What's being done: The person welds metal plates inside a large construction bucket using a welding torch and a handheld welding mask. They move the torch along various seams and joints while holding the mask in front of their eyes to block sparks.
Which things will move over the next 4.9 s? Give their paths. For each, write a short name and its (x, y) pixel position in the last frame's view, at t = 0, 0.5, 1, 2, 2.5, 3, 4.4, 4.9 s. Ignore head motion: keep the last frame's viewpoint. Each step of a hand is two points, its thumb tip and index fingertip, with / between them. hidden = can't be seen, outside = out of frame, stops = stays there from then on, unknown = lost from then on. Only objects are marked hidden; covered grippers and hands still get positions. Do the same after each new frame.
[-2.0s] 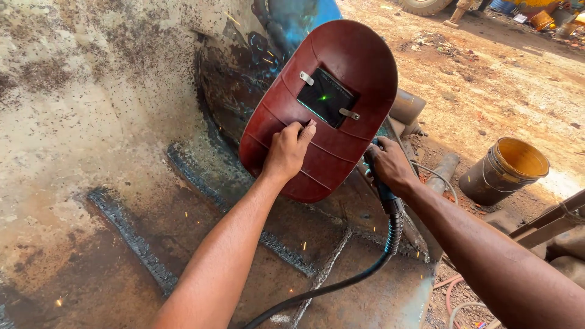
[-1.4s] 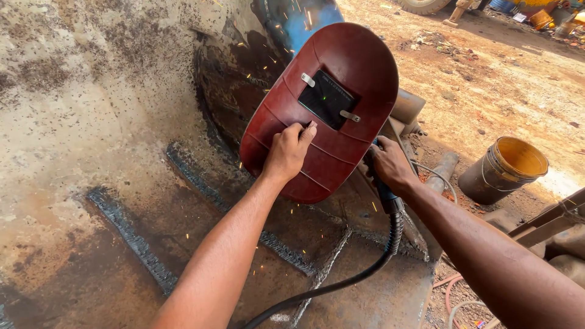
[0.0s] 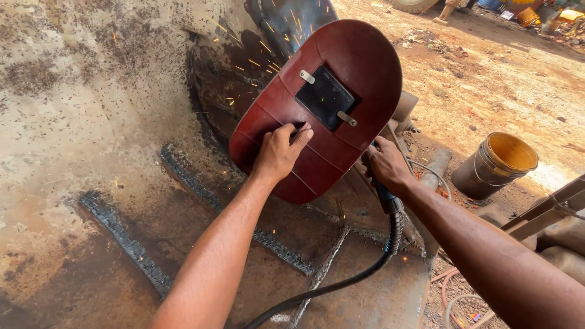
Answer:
dark red handheld welding mask: (316, 110) (190, 110) (215, 58) (255, 89) (321, 110) (321, 116) stops
blue-handled welding torch with hose: (381, 180) (407, 165) (401, 173) (378, 176) (380, 178) (381, 181) stops
left hand: (311, 130)/(303, 135) (198, 114)/(212, 129) (239, 97)/(240, 95) (260, 112)/(255, 118) (312, 129)/(305, 132) (313, 134)/(305, 140) (314, 136)/(305, 145) (314, 136)/(304, 145)
right hand: (369, 142)/(363, 140) (406, 136)/(390, 152) (399, 141)/(385, 163) (366, 146)/(365, 169) (370, 146)/(366, 168) (370, 145)/(368, 169) stops

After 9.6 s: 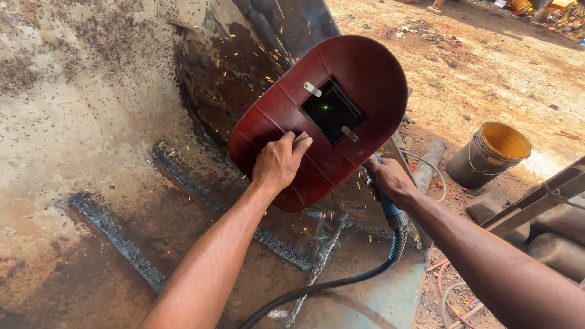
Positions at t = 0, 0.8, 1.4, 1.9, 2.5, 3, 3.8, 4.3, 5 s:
right hand: (369, 152)/(370, 175) (371, 153)/(370, 176) (373, 153)/(372, 177) (374, 154)/(374, 179) (373, 155)/(374, 179) (372, 156)/(375, 180) (377, 156)/(377, 183) stops

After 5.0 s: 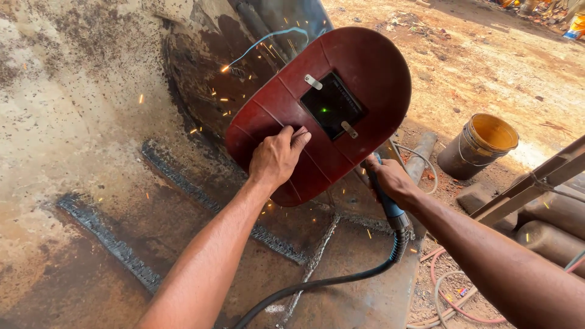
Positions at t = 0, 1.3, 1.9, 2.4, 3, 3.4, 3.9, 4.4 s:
dark red handheld welding mask: (319, 115) (272, 92) (242, 82) (222, 86) (241, 89) (297, 107) (328, 126) (323, 125)
left hand: (308, 134)/(295, 147) (271, 113)/(267, 120) (248, 102)/(247, 120) (231, 106)/(233, 127) (248, 110)/(248, 125) (289, 127)/(282, 138) (316, 143)/(304, 153) (312, 142)/(301, 151)
right hand: (371, 153)/(372, 178) (383, 153)/(379, 175) (378, 158)/(378, 182) (377, 156)/(376, 179) (374, 156)/(373, 180) (375, 156)/(373, 179) (375, 163)/(371, 179) (371, 159)/(374, 183)

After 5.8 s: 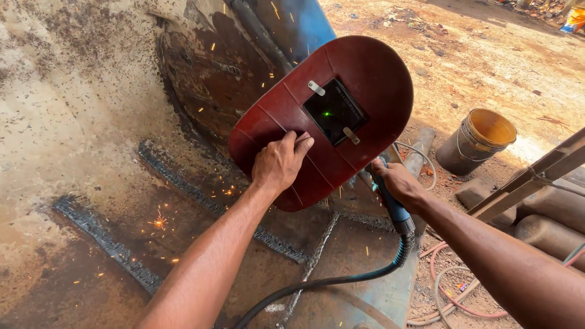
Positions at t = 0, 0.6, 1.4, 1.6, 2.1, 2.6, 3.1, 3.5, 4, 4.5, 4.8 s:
dark red handheld welding mask: (322, 122) (322, 122) (323, 123) (322, 122) (324, 123) (281, 96) (271, 110) (223, 98) (239, 93) (268, 117) (281, 106)
blue-handled welding torch with hose: (388, 192) (388, 194) (389, 193) (390, 194) (391, 195) (406, 195) (407, 203) (405, 196) (405, 182) (423, 195) (418, 196)
left hand: (311, 139)/(297, 151) (311, 140)/(299, 151) (312, 139)/(301, 150) (312, 139)/(300, 149) (314, 142)/(301, 152) (280, 115)/(275, 123) (283, 127)/(279, 136) (239, 118)/(234, 128) (252, 116)/(247, 134) (274, 130)/(267, 145) (284, 125)/(278, 138)
right hand: (376, 158)/(375, 181) (377, 160)/(376, 184) (377, 160)/(378, 185) (377, 161)/(379, 187) (378, 162)/(381, 188) (397, 161)/(393, 184) (398, 169)/(392, 190) (393, 165)/(386, 193) (391, 153)/(383, 182) (416, 165)/(407, 189) (409, 164)/(404, 189)

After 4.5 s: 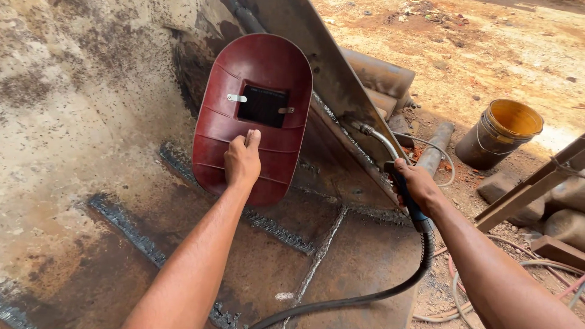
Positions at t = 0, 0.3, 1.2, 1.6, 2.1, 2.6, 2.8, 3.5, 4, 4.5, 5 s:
dark red handheld welding mask: (252, 119) (262, 109) (324, 139) (326, 139) (327, 140) stops
left hand: (257, 131)/(254, 145) (264, 126)/(263, 138) (315, 152)/(306, 162) (318, 152)/(308, 162) (320, 154)/(310, 164) stops
right hand: (399, 158)/(392, 181) (391, 157)/(388, 182) (388, 157)/(387, 183) (386, 158)/(387, 185) (388, 158)/(389, 184) (388, 158)/(387, 184) (389, 158)/(390, 185) (387, 160)/(390, 186) stops

